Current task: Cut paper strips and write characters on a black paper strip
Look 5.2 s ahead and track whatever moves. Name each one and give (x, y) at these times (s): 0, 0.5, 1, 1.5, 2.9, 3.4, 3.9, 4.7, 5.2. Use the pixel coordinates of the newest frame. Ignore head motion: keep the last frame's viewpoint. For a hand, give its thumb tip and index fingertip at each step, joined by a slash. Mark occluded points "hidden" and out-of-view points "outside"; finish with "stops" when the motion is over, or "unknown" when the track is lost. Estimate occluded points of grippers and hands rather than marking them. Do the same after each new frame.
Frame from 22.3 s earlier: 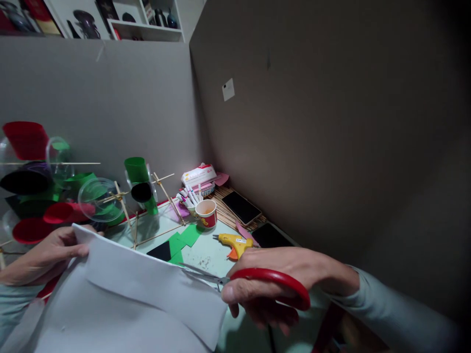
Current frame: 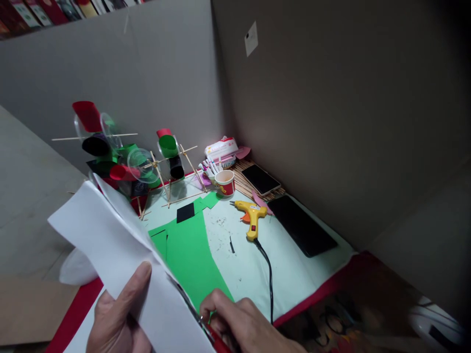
red-handled scissors: (206, 329) (205, 318) (210, 305) (207, 298) (189, 245) (183, 213) (193, 211) (189, 230) (185, 249)
white paper strip: (132, 275) (134, 261) (142, 255) (152, 256) (163, 244) (173, 233) (178, 236) (174, 254) (163, 263)
white paper strip: hidden hidden hidden hidden hidden hidden hidden (177, 216) (177, 225)
left hand: (161, 266)/(145, 255) (166, 254)/(154, 251) (167, 253)/(160, 245) (167, 252)/(164, 249) (151, 212)/(156, 206) (156, 205)/(157, 201) (163, 210)/(165, 206) (164, 228)/(169, 223) (157, 237)/(168, 235)
right hand: outside/(198, 330) outside/(202, 323) (188, 323)/(204, 310) (188, 344)/(212, 304) (171, 259)/(204, 270) (168, 215)/(208, 230) (181, 207)/(200, 231) (178, 238)/(204, 245) (173, 254)/(195, 265)

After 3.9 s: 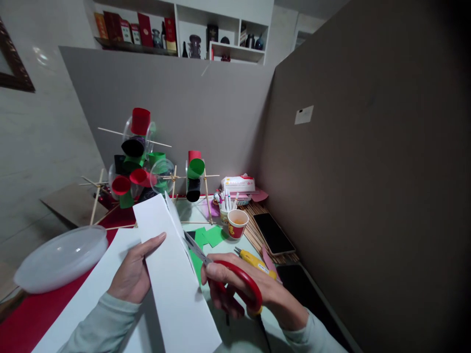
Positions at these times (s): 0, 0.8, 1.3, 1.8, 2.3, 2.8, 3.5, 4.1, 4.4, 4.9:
red-handled scissors: (212, 266) (197, 287) (179, 304) (169, 309) (164, 305) (159, 309) (158, 303) (151, 300) (155, 294) (159, 296)
white paper strip: (174, 278) (158, 298) (141, 305) (138, 309) (137, 320) (136, 315) (134, 307) (133, 299) (137, 299) (144, 296)
white paper strip: hidden (178, 246) (173, 258) (170, 258) (170, 256) (168, 255) (165, 252) (167, 256) (168, 254) (173, 249)
left hand: (169, 238)/(172, 234) (160, 258)/(166, 251) (148, 267)/(159, 265) (144, 268)/(156, 265) (146, 270)/(157, 267) unknown
right hand: (204, 260)/(210, 294) (184, 296)/(209, 316) (165, 308)/(184, 335) (153, 309)/(173, 352) (146, 308)/(160, 339) (135, 301)/(152, 324) (133, 294)/(146, 319) (129, 285)/(141, 314) (136, 278)/(141, 308) (142, 278)/(147, 308)

